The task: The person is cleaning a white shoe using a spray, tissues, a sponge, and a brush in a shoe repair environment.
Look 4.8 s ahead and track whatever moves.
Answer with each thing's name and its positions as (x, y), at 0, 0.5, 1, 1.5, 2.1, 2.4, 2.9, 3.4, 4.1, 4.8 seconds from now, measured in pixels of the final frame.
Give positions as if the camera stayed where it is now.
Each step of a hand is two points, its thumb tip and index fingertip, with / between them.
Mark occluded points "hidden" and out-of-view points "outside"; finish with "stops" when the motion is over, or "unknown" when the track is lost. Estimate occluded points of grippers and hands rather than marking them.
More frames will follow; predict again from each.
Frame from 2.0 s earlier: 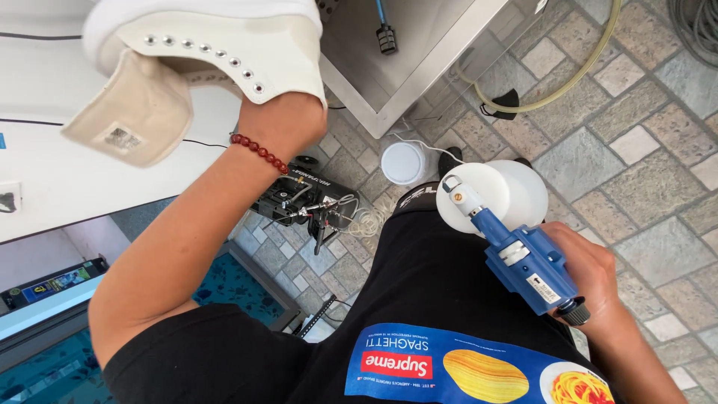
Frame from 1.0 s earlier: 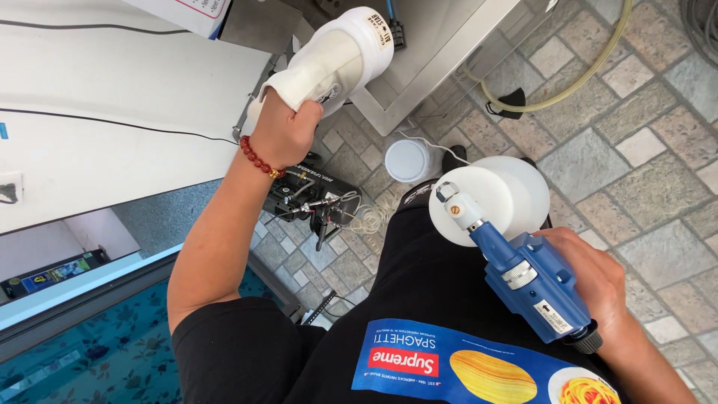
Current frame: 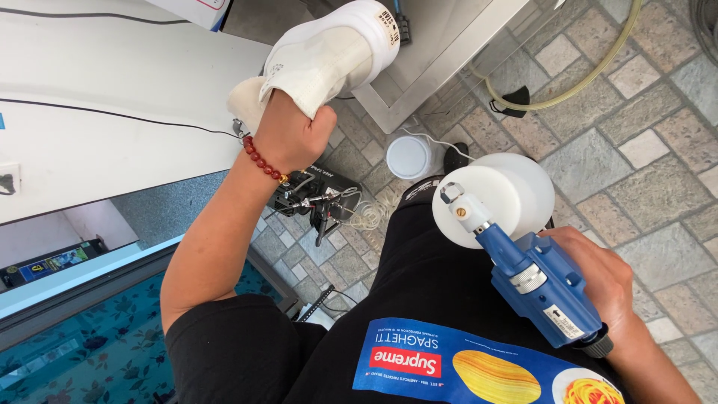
white high-top sneaker: (323, 59) (323, 62) (323, 62) (323, 63) (322, 65) (322, 66) (323, 67) (325, 67) (307, 57) (295, 24)
blue spray gun with white bottle: (516, 247) (513, 242) (514, 240) (516, 236) (515, 238) (515, 237) (518, 241) (519, 240) (540, 215) (538, 164)
left hand: (324, 108)/(339, 85) (327, 111)/(340, 87) (327, 114)/(339, 91) (327, 114)/(340, 93) (327, 114)/(340, 89) (326, 117)/(337, 97) (328, 116)/(335, 103) (328, 115)/(337, 102) (293, 74)/(303, 70) (305, 48)/(302, 52)
right hand: (527, 273)/(539, 241) (525, 268)/(536, 238) (522, 268)/(536, 237) (523, 265)/(534, 236) (523, 265)/(537, 236) (526, 265)/(537, 237) (524, 268)/(538, 237) (527, 268)/(539, 238) (528, 259)/(542, 234) (508, 214)/(521, 198)

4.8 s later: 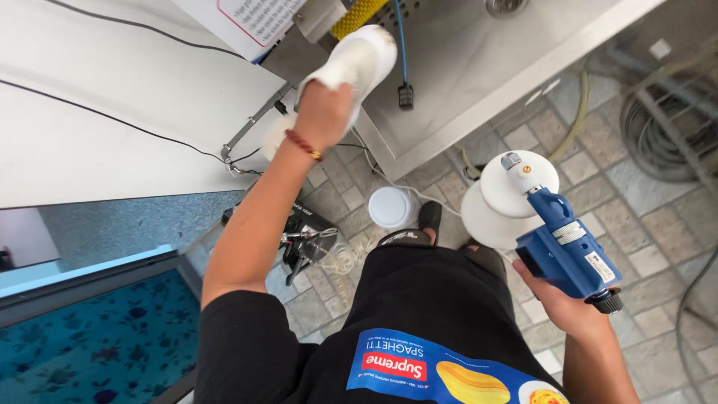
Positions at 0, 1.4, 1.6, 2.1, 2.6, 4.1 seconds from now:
white high-top sneaker: (346, 74) hidden (294, 195) (384, 98) (486, 63) (485, 31)
blue spray gun with white bottle: (544, 224) outside outside stops
right hand: (518, 266)/(529, 253) outside outside (541, 108)/(538, 107) (649, 24)/(640, 23) unknown

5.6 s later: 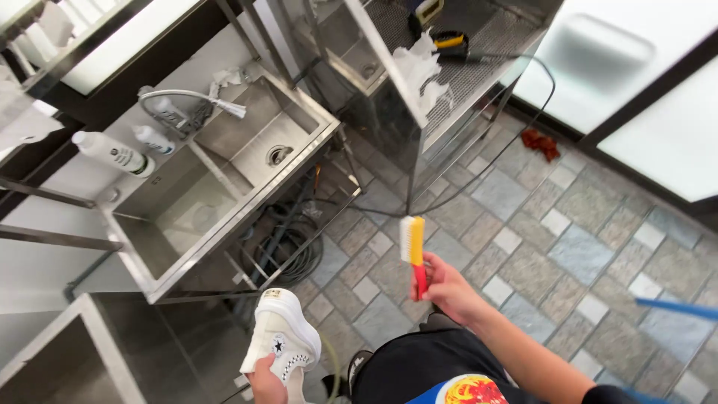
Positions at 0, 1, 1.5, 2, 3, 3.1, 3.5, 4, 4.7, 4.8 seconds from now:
white high-top sneaker: (282, 340) (313, 399) outside outside (474, 189) (473, 172) (482, 90) (454, 68) (452, 38) (449, 29)
yellow and red scrub brush: (415, 254) (408, 225) (317, 297) (225, 352) (516, 178) (515, 159) (540, 19) outside outside outside
left hand: (268, 354)/(267, 334) outside outside outside (437, 197)/(462, 177) (447, 176)/(468, 161) (477, 102)/(487, 92) (455, 75)/(454, 75) (453, 41)/(446, 47) (447, 32)/(440, 37)
right hand: (426, 293)/(411, 254) (417, 239)/(404, 247) (321, 297)/(313, 303) (225, 339)/(222, 356) (516, 181)/(506, 173) (517, 160)/(507, 154) (547, 28)/(544, 17) outside outside outside

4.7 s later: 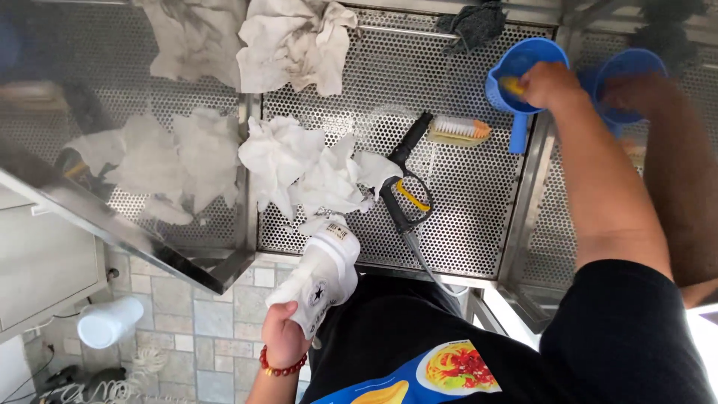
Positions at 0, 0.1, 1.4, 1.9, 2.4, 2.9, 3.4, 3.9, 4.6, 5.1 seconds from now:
white high-top sneaker: (320, 277) (318, 275) (294, 302) (294, 296) (331, 281) (357, 271) (352, 268) (341, 255) (350, 260) (349, 260)
yellow and red scrub brush: (514, 86) (514, 79) (585, 88) (555, 105) (497, 180) (421, 277) (391, 277) (383, 257) (369, 280) (418, 257)
left hand: (289, 303)/(312, 272) (287, 297)/(312, 263) (258, 318)/(285, 285) (258, 312)/(285, 282) (290, 299)/(319, 272) (359, 310)/(372, 276) (356, 328)/(365, 287) (343, 315)/(351, 277) (348, 319)/(356, 272) (344, 314)/(354, 275)
right hand: (518, 96)/(519, 84) (521, 99)/(522, 86) (573, 79)/(586, 77) (562, 113)/(569, 112) unknown

